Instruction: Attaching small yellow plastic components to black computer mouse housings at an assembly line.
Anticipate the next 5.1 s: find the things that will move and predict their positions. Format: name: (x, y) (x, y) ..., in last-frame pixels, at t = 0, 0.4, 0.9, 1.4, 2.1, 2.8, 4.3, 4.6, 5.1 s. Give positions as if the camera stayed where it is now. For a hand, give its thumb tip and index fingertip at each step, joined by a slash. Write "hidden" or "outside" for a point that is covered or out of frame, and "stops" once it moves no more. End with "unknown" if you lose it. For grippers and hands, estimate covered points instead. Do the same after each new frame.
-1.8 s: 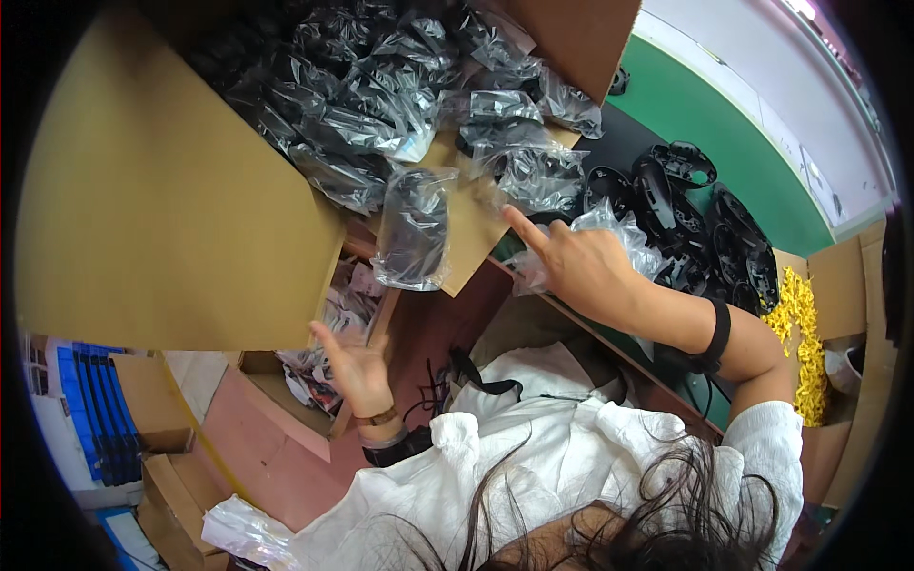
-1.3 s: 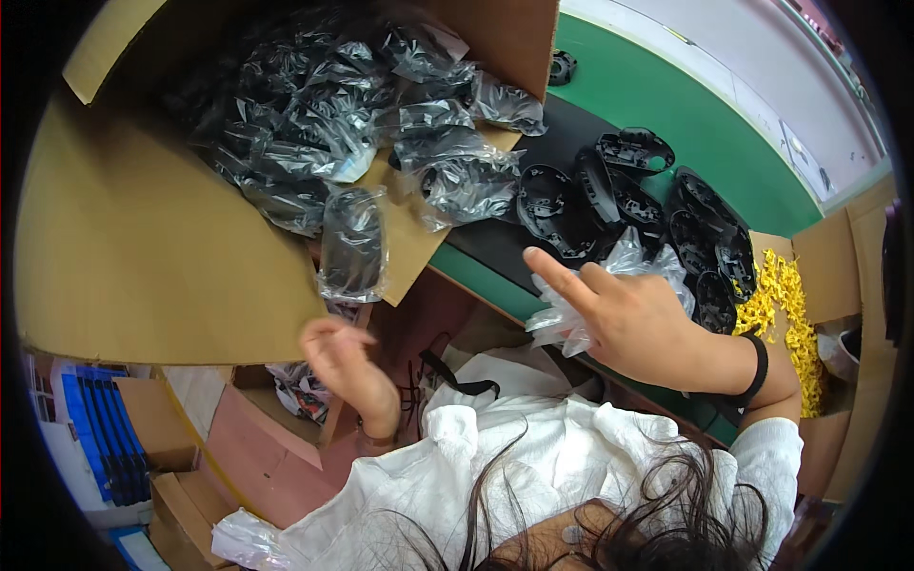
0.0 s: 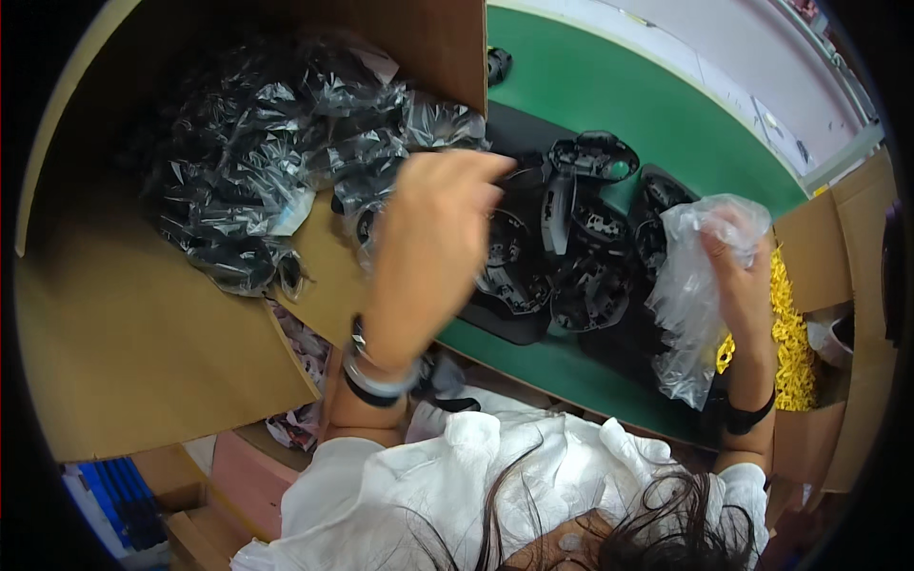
bunch of clear plastic bags: (697, 285) (680, 311) (643, 259) (654, 274) (627, 255) (662, 255) (686, 323) (681, 322) (617, 214)
left hand: (496, 189)/(501, 158) (454, 206)/(446, 190) (554, 136)/(578, 118) (470, 133)/(467, 130) (463, 144)/(474, 130) (446, 232)/(439, 180) (396, 170)/(393, 164) (433, 132)/(435, 124) (410, 248)/(421, 196)
right hand: (700, 230)/(697, 218) (676, 293)/(679, 271) (634, 199)/(634, 187) (590, 220)/(599, 126) (590, 181)/(596, 181) (679, 176)/(675, 160) (706, 271)/(714, 266) (694, 277)/(707, 267) (607, 154)/(605, 127)

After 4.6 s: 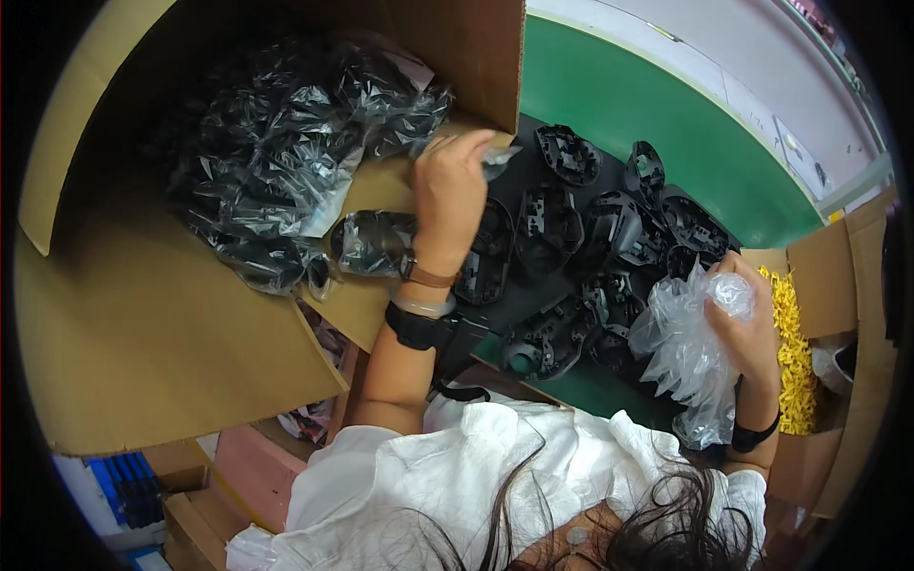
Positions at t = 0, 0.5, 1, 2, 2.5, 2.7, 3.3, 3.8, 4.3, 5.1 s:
bunch of clear plastic bags: (693, 343) (645, 238) (686, 307) (697, 378) (700, 544) (649, 500) (605, 462) hidden hidden hidden
black mouse housing: hidden hidden hidden hidden hidden hidden hidden hidden (412, 272) (717, 269)
black mouse housing: (378, 243) (378, 243) (421, 203) (481, 270) stops
left hand: (481, 143)/(483, 135) (453, 252)/(470, 204) (449, 234)/(449, 222) (697, 304)/(697, 301) (677, 392)/(737, 298) (595, 351)/(609, 314) (526, 380)/(555, 337) (507, 365)/(530, 321) (470, 325)/(445, 246) (693, 304)/(692, 253)
right hand: (709, 302)/(721, 294) (641, 182)/(641, 156) (706, 262)/(724, 231) (693, 343)/(700, 292) (679, 507)/(679, 489) (667, 505)/(665, 504) (568, 465)/(578, 463) (584, 460)/(591, 463) (608, 476)/(603, 476) (756, 370)/(763, 354)

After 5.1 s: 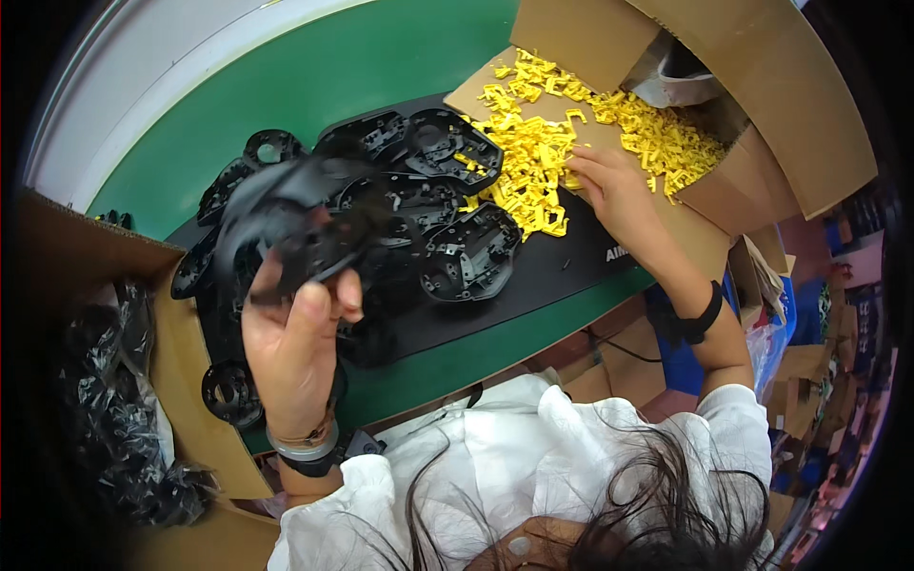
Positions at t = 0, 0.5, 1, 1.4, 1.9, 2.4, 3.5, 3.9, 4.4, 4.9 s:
black mouse housing: (300, 228) (366, 229) (397, 268) (412, 276) (422, 272) (371, 116) (271, 108) stops
black mouse housing: hidden hidden hidden hidden hidden hidden (349, 275) (379, 296) (416, 241) (421, 271)
small yellow plastic clip: hidden (584, 187) (419, 202) (411, 229) (385, 240) (326, 83) (235, 110) stops
small yellow plastic clip: hidden hidden hidden hidden hidden hidden (599, 178) (424, 221) (446, 219) (416, 266)
left hand: (317, 288)/(311, 216) (308, 288)/(305, 219) (335, 358)/(357, 227) (370, 335)/(377, 221) (341, 269)/(349, 232) (369, 344)/(298, 263) (354, 342)/(320, 318) (295, 341)/(322, 260) (363, 322)/(325, 235) (344, 320)/(346, 264)
right hand: (586, 176)/(578, 155) (593, 194)/(590, 179) (400, 230)/(376, 187) (396, 225)/(358, 233) (368, 234)/(344, 210) (308, 117)/(326, 60) (573, 190)/(596, 183) (352, 272)/(357, 265) (356, 281)/(355, 229) (351, 281)/(337, 234)

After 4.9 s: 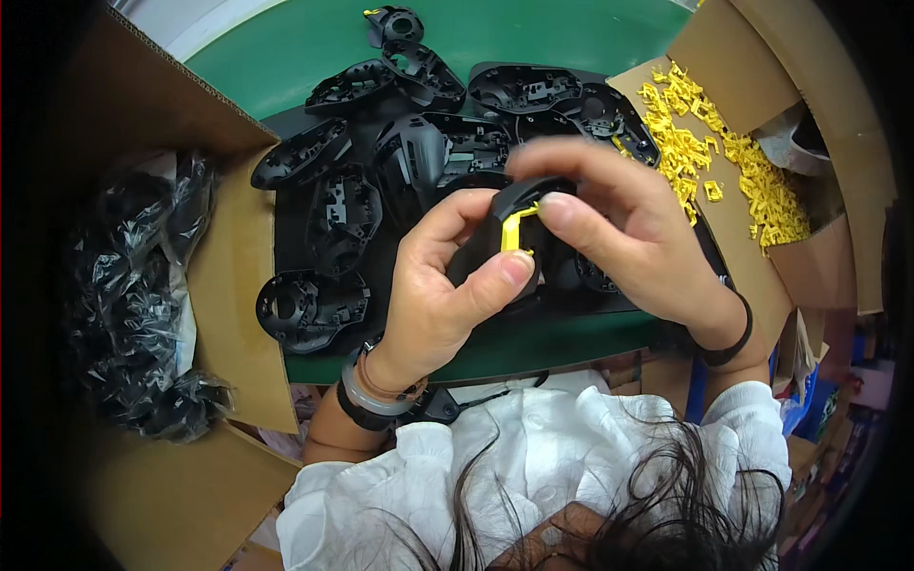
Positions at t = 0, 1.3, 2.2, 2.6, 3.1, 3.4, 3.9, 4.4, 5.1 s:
black mouse housing: (514, 236) outside outside outside outside outside outside outside outside
black mouse housing: (310, 308) (312, 304) (245, 241) (255, 291) (306, 289) (272, 270) (296, 263) (279, 256) (226, 196)
small yellow plastic clip: (516, 228) hidden outside outside outside outside outside (322, 1) (322, 1)
left hand: (521, 262)/(519, 202) (346, 333)/(308, 272) (282, 229)/(258, 217) (288, 287)/(266, 299) (338, 289)/(298, 297) (300, 269)/(266, 285) (328, 271)/(289, 277) (306, 247)/(277, 254) (231, 200)/(220, 193)
right hand: (548, 221)/(528, 166) (465, 6)/outside outside outside outside outside outside outside (617, 318)/(638, 315)

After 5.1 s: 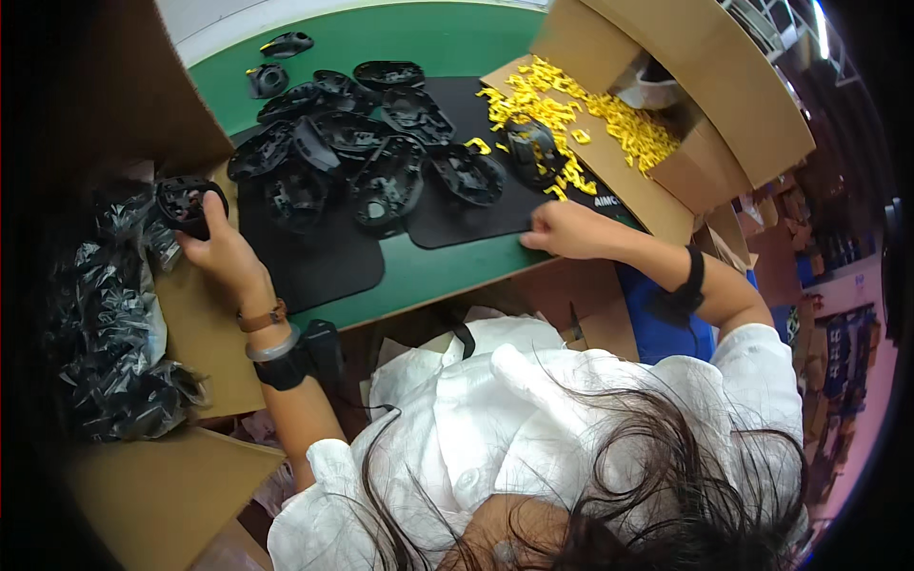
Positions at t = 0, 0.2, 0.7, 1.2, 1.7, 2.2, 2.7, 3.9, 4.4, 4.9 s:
black mouse housing: (190, 204) (181, 217) (332, 143) (475, 162) (472, 151) (433, 139) (327, 31) stops
black mouse housing: (531, 150) (531, 150) (531, 150) (531, 150) (531, 150) (531, 150) (531, 150) (429, 153) (427, 123) (407, 101)
small yellow plastic clip: hidden hidden (551, 174) (482, 117) (452, 119) (405, 116) (308, 19) stops
small yellow plastic clip: hidden hidden hidden hidden hidden hidden hidden (576, 168) (478, 64) (420, 82)
left hand: (205, 190)/(190, 193) (184, 208)/(162, 199) (338, 111)/(339, 100) (496, 135)/(488, 113) (462, 123)/(461, 119) (417, 134)/(390, 118) (362, 144)/(353, 117) (449, 149)/(451, 134) (443, 145)/(431, 120) (440, 135)/(414, 99)
right hand: (525, 244)/(544, 241) (549, 206)/(556, 204) (550, 183)/(540, 173) (490, 115)/(476, 107) (466, 117)/(454, 114) (439, 161)/(413, 69) (472, 75)/(446, 23) (579, 191)/(578, 177) (492, 102)/(484, 80) (431, 106)/(447, 103)

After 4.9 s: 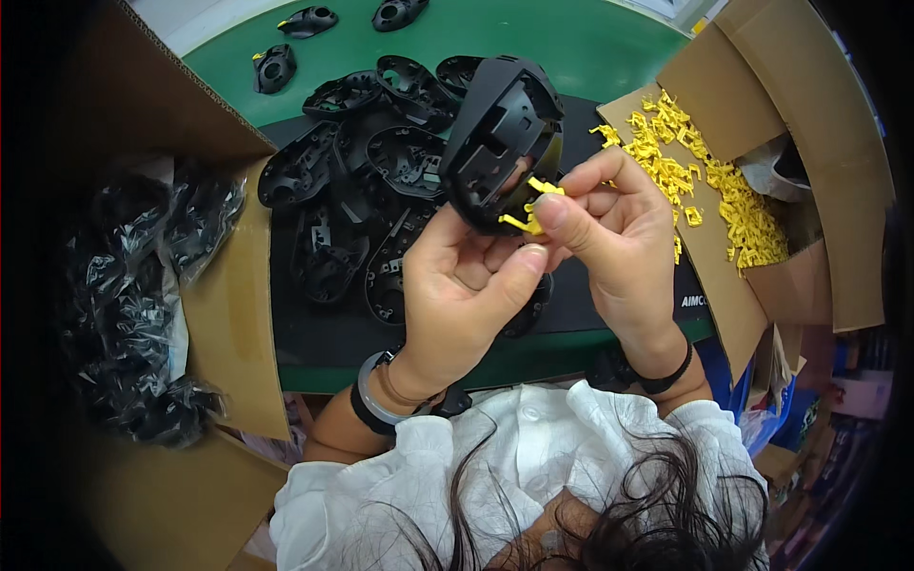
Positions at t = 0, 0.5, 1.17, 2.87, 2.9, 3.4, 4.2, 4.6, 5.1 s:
black mouse housing: (503, 143) (559, 191) (505, 191) (390, 39) stops
black mouse housing: (460, 74) (460, 74) (460, 74) (469, 204) (481, 199) (509, 191) (534, 228) (541, 234) (513, 93)
small yellow plastic clip: (533, 208) (537, 235) (484, 182) (367, 24) stops
small yellow plastic clip: hidden hidden hidden (599, 172) (608, 163) (583, 188) (516, 219) (533, 219) (482, 67)
left hand: (539, 253)/(514, 165) (535, 237)/(541, 186) (512, 210)/(464, 159) (521, 321)/(517, 184) (509, 318)/(520, 181) (549, 273)/(514, 170) (515, 221)/(533, 190) (535, 236)/(550, 213) (500, 206)/(448, 140)
right hand: (538, 204)/(560, 189) (593, 197)/(600, 129) (497, 253)/(522, 125) (629, 187)/(599, 186) (635, 182)/(606, 183) (583, 223)/(589, 208) (544, 202)/(538, 173) (553, 243)/(549, 181) (486, 129)/(512, 39)

